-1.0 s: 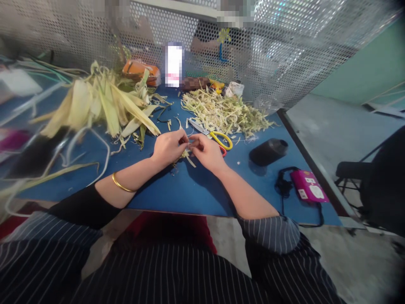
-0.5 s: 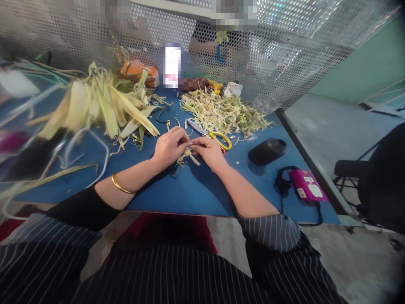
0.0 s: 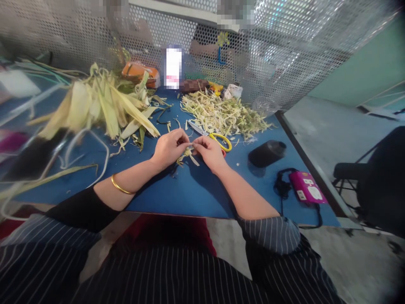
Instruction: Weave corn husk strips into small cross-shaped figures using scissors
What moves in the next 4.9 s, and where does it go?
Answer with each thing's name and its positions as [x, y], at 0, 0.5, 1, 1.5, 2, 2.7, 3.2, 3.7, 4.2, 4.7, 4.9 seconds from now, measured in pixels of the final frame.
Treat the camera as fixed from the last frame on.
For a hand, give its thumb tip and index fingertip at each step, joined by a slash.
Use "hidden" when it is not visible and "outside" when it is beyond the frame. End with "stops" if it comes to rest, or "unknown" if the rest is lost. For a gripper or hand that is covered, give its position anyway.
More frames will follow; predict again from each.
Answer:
small woven corn husk figure: [189, 152] [185, 144] [183, 144] [181, 144] [184, 150] [189, 146] [188, 146] [187, 145] [178, 138] [173, 133] [171, 131]
left hand: [191, 144]/[187, 145] [180, 138]/[176, 139] [177, 137]/[176, 139] [178, 139]/[176, 141] [182, 138]/[179, 141] [184, 128]/[184, 126] [195, 144]/[195, 145] [192, 144]/[188, 148] [181, 137]/[181, 141] [177, 132]/[174, 135] [174, 129]/[174, 132]
right hand: [194, 144]/[194, 146] [196, 143]/[198, 146] [198, 142]/[198, 147] [194, 145]/[194, 149] [192, 146]/[194, 151] [196, 139]/[196, 142] [197, 139]/[196, 142] [198, 139]/[198, 141] [210, 142]/[211, 137] [218, 148]/[217, 133] [213, 140]/[216, 126]

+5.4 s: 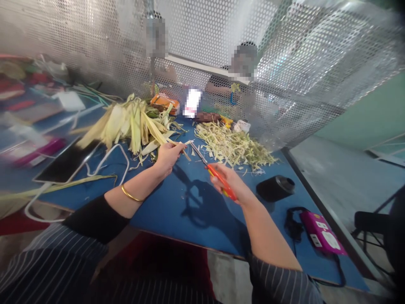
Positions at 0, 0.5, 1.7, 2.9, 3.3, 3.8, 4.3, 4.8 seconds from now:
red and yellow handled scissors: [211, 171] [210, 174] [222, 163] [211, 169] [213, 170] [213, 170] [209, 174] [208, 174]
small woven corn husk figure: [184, 147] [188, 153] [192, 152] [187, 147] [188, 149] [188, 144] [188, 143] [190, 146]
left hand: [186, 146]/[184, 151] [191, 149]/[191, 153] [198, 154]/[197, 153] [187, 150]/[190, 146] [189, 152]/[191, 148] [190, 147]/[188, 144] [190, 145]/[186, 145] [192, 148]/[189, 146]
right hand: [209, 178]/[207, 169] [205, 178]/[205, 172] [221, 160]/[216, 161] [207, 176]/[211, 163] [210, 176]/[212, 164] [214, 172]/[206, 169] [206, 174]/[200, 173] [203, 176]/[200, 174]

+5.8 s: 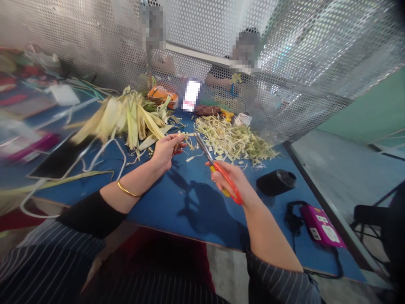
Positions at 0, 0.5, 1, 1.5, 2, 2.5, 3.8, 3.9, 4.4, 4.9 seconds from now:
red and yellow handled scissors: [215, 165] [212, 169] [213, 169] [220, 163] [215, 169] [215, 169] [207, 181] stops
small woven corn husk figure: [187, 137] [187, 138] [188, 138] [190, 140] [194, 146] [195, 147] [198, 152] [200, 151] [205, 155] [203, 157]
left hand: [186, 136]/[182, 138] [187, 137]/[185, 137] [188, 138]/[185, 138] [189, 139]/[186, 140] [194, 149]/[194, 148] [196, 150]/[195, 150] [199, 151]/[197, 153] [199, 152]/[199, 155] [206, 160]/[206, 160] [205, 159]/[200, 163]
right hand: [210, 172]/[207, 167] [206, 174]/[205, 169] [207, 174]/[205, 169] [212, 168]/[213, 158] [209, 176]/[209, 166] [209, 175]/[209, 171] [201, 154]/[198, 151] [203, 153]/[203, 150] [207, 155]/[206, 157] [207, 155]/[204, 158]

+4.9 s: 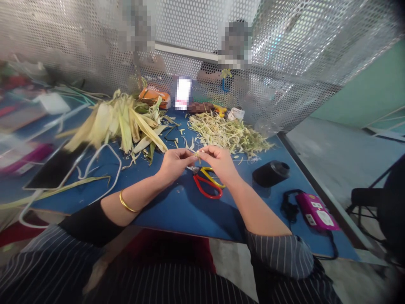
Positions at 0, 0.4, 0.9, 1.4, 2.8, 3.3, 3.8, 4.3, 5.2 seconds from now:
right hand: [200, 153]/[198, 156] [201, 154]/[199, 157] [201, 153]/[198, 157] [203, 152]/[201, 156] [202, 152]/[200, 156] [200, 151]/[200, 153] [201, 150]/[202, 150] [206, 147]/[203, 151] [207, 148]/[206, 152]

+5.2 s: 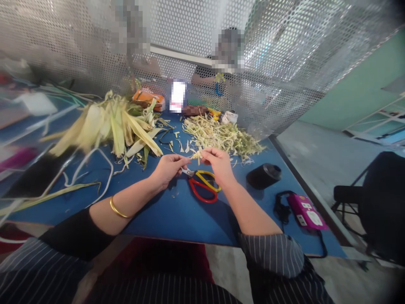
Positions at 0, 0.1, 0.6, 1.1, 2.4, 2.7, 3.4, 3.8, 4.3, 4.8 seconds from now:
red and yellow handled scissors: [199, 182] [199, 182] [199, 182] [194, 179] [177, 152] [199, 143] [267, 223] [246, 199] [231, 156] [239, 195]
left hand: [191, 159]/[190, 164] [188, 157]/[187, 163] [170, 141]/[172, 142] [155, 130]/[158, 131] [150, 126]/[152, 127] [153, 128]/[155, 129] [167, 136]/[170, 137] [171, 139]/[173, 140] [171, 142]/[174, 143] [181, 150]/[185, 151]
right hand: [202, 152]/[201, 155] [206, 150]/[205, 154] [218, 146]/[217, 149] [211, 190]/[203, 170] [185, 155]/[184, 155] [202, 142]/[202, 142] [276, 241]/[277, 213] [247, 206]/[251, 192] [232, 159]/[236, 150] [241, 205]/[242, 189]

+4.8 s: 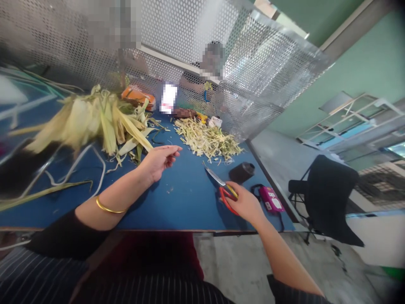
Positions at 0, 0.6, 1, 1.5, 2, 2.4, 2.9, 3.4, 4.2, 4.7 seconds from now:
red and yellow handled scissors: [225, 188] [209, 147] [218, 175] [214, 169] [204, 157] [218, 163] [218, 175] [223, 179] stops
long wide corn husk leaf: [137, 134] [137, 134] [137, 134] [137, 134] [137, 134] [137, 134] [137, 134] [137, 134] [188, 153] [182, 155]
left hand: [178, 149]/[181, 150] [175, 146]/[177, 148] [177, 148]/[179, 150] [178, 151]/[180, 152] [175, 151]/[177, 151] [186, 164]/[188, 166] [185, 161]/[186, 167] [150, 146]/[156, 143] [180, 155]/[178, 151] [178, 150]/[177, 155]
right hand: [226, 197]/[227, 184] [204, 153]/[211, 144] [219, 180]/[215, 169] [217, 173]/[216, 166] [206, 159]/[204, 154] [215, 160]/[213, 155] [218, 170]/[220, 159] [181, 157]/[179, 152] [188, 147]/[187, 150] [192, 148]/[192, 148]

